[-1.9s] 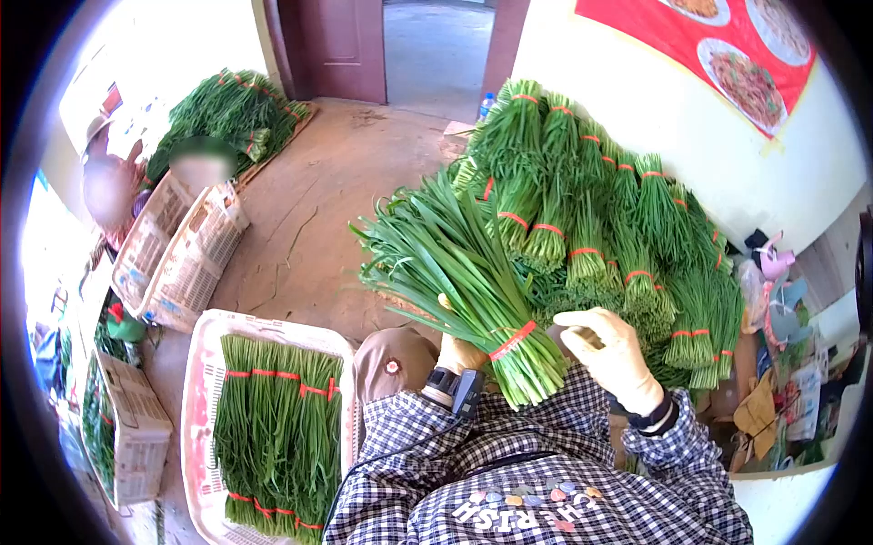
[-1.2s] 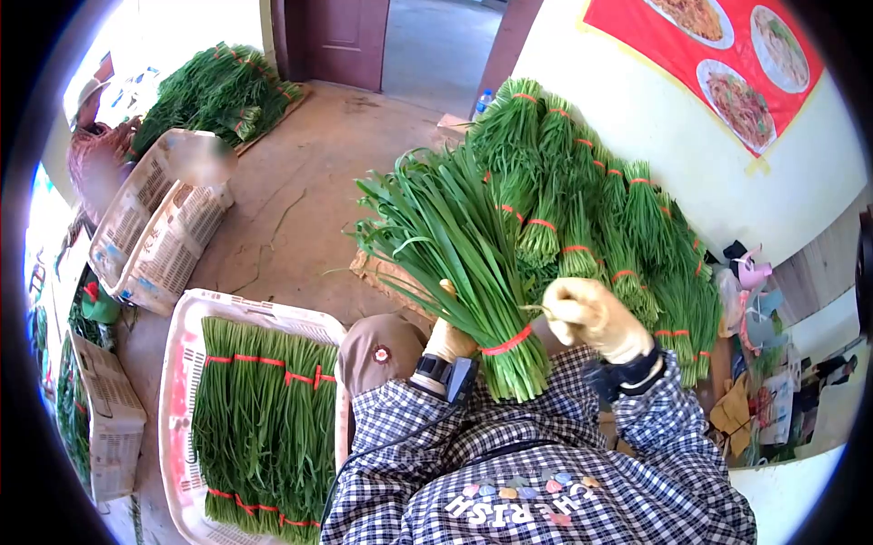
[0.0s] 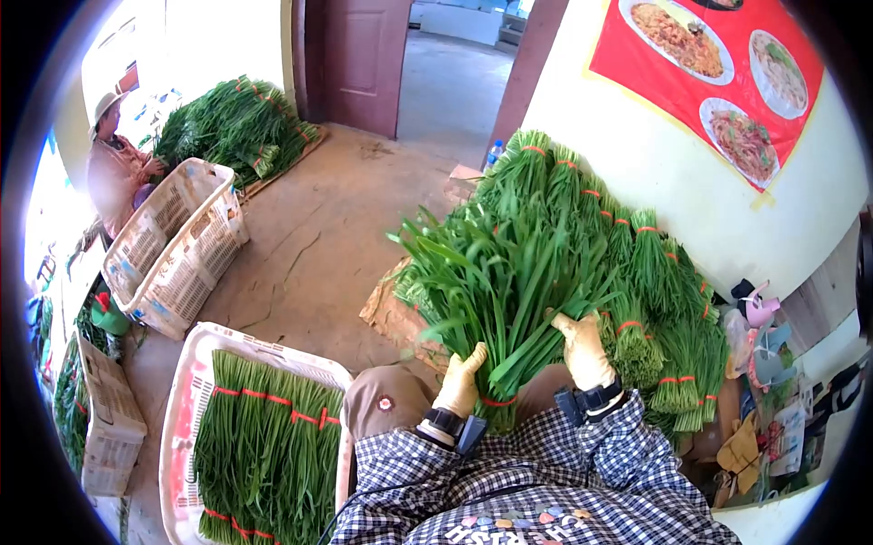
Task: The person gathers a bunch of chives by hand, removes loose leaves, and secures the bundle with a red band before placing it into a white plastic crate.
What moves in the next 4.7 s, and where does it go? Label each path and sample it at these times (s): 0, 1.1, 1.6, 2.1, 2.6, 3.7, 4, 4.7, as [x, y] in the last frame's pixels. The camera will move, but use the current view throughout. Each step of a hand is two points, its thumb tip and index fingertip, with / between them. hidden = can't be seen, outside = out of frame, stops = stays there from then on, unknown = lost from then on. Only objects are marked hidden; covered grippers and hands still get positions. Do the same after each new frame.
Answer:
chive bundle with red band: [502, 307] [548, 348] [541, 364] [558, 370] [576, 391] [550, 393] [553, 396] [492, 310]
left hand: [478, 339]/[483, 330] [519, 369]/[522, 361] [524, 375]/[528, 365] [524, 385]/[529, 372] [536, 405]/[538, 381] [504, 407]/[508, 392] [510, 397]/[514, 381] [480, 318]/[490, 308]
right hand: [551, 316]/[551, 304] [663, 313]/[662, 302] [602, 353]/[603, 335] [599, 375]/[599, 366] [611, 424]/[603, 411] [589, 395]/[593, 370] [602, 397]/[601, 378] [559, 411]/[577, 350]

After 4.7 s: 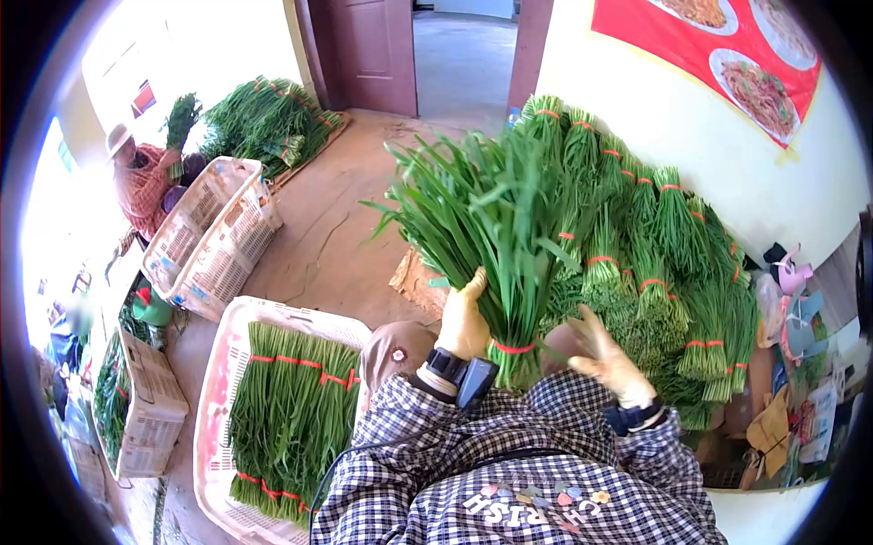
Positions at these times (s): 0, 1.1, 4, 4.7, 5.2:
chive bundle with red band: [494, 259] [368, 303] hidden hidden hidden
left hand: [481, 266]/[493, 258] [351, 336]/[370, 305] [417, 367]/[398, 354] [486, 351]/[487, 336] [652, 368]/[654, 355]
right hand: [564, 361]/[586, 301] [502, 331]/[494, 314] [722, 384]/[741, 375] [758, 360]/[768, 361] [786, 342]/[787, 353]

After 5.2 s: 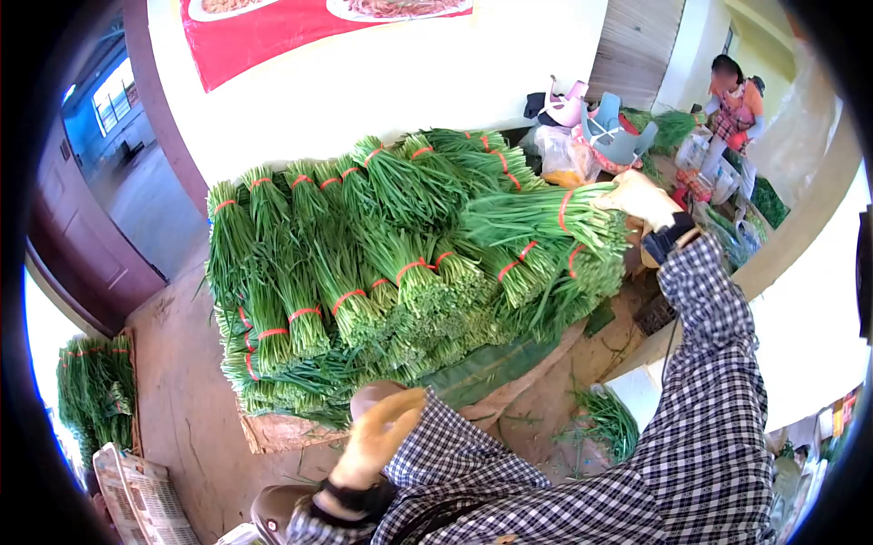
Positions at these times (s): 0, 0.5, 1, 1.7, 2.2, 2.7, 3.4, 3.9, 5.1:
chive bundle with red band: [539, 215] [408, 387] [294, 422] [212, 437] [236, 427] [265, 434] [322, 405] [396, 366] [365, 378]
left hand: [419, 415]/[419, 391] [380, 395]/[422, 385] [270, 448]/[318, 424] [248, 474]/[238, 450] [257, 467]/[256, 446] [273, 468]/[268, 451] [310, 430]/[306, 413] [398, 420]/[344, 363] [349, 434]/[315, 394]
right hand: [593, 197]/[607, 202] [484, 451]/[483, 398] [387, 473]/[385, 460] [232, 472]/[224, 427] [270, 471]/[268, 424] [225, 493]/[203, 481] [373, 375]/[370, 365] [494, 354]/[485, 348] [616, 402]/[616, 409]

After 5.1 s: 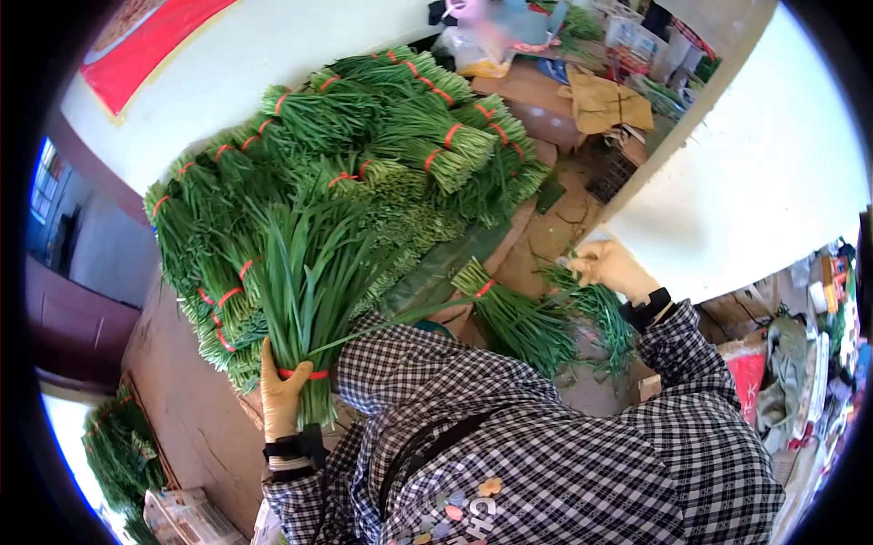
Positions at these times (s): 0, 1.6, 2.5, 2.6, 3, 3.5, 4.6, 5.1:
chive bundle with red band: [308, 300] [385, 319] [377, 331] [364, 341] [361, 370] [365, 371] [383, 314] [382, 311]
left hand: [308, 361]/[270, 333] [353, 359]/[325, 332] [352, 351]/[306, 325] [340, 353]/[274, 325] [339, 383]/[319, 364] [352, 384]/[336, 364] [354, 394]/[325, 362] [348, 417]/[330, 378]
right hand: [571, 259]/[575, 269] [442, 288]/[434, 281] [352, 258]/[339, 253] [343, 289]/[317, 293] [267, 347]/[230, 359] [257, 354]/[220, 363] [333, 433]/[332, 428] [308, 410]/[302, 407]

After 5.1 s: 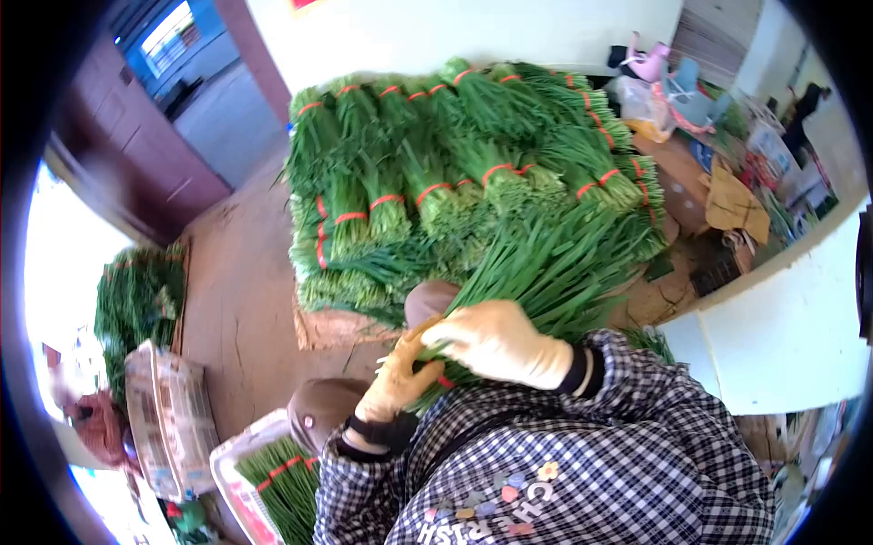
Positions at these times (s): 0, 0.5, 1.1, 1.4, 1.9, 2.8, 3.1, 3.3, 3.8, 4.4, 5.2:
chive bundle with red band: [518, 293] [510, 302] [510, 299] [512, 297] [496, 309] [499, 307] [495, 305] [499, 301] [507, 306] [500, 305] [502, 316]
left hand: [438, 370]/[439, 329] [450, 351]/[445, 316] [447, 355]/[445, 318] [445, 349]/[441, 317] [432, 362]/[422, 313] [458, 284]/[460, 270] [450, 288]/[449, 268] [457, 287]/[455, 269] [466, 290]/[461, 273] [463, 286]/[445, 260] [483, 338]/[489, 322]
right hand: [436, 342]/[431, 337] [435, 393]/[414, 378] [448, 356]/[447, 353] [425, 363]/[432, 367] [668, 377]/[672, 381] [553, 322]/[541, 313] [559, 286]/[546, 302] [585, 266]/[584, 250] [532, 251]/[545, 239] [523, 260]/[534, 261] [526, 255]/[521, 254]

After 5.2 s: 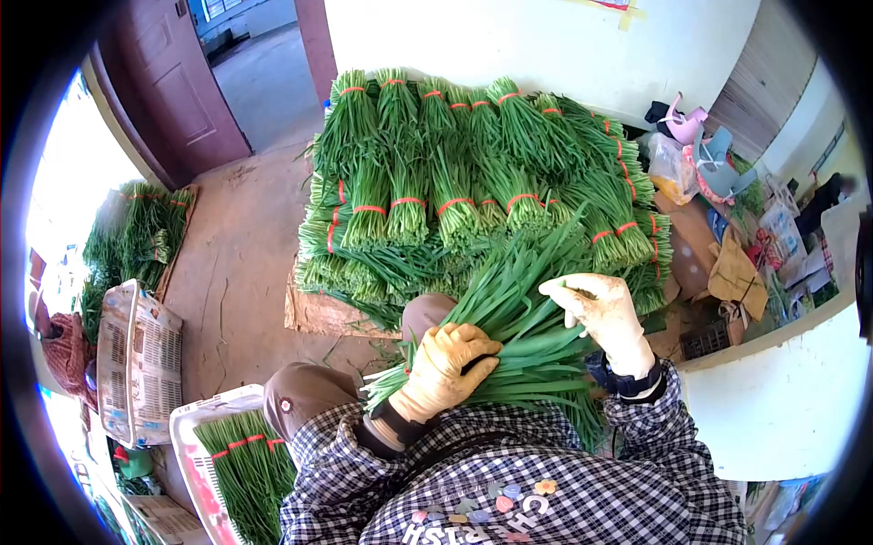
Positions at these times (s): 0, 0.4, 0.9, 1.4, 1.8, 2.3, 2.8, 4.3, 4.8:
chive bundle with red band: [511, 341] [501, 338] [495, 331] [493, 322] [494, 321] [512, 339] [531, 342] [529, 353] [500, 343]
left hand: [489, 359]/[498, 344] [475, 349]/[471, 336] [466, 345]/[462, 338] [468, 351]/[468, 342] [450, 359]/[441, 317] [457, 371]/[440, 309] [503, 347]/[490, 285] [502, 354]/[506, 331] [496, 432]/[497, 381]
right hand: [553, 288]/[547, 286] [547, 317]/[544, 299] [529, 330]/[524, 316] [475, 336]/[476, 334] [463, 345]/[464, 338] [579, 360]/[572, 363] [618, 375]/[601, 370] [564, 365]/[552, 348] [578, 352]/[563, 340]

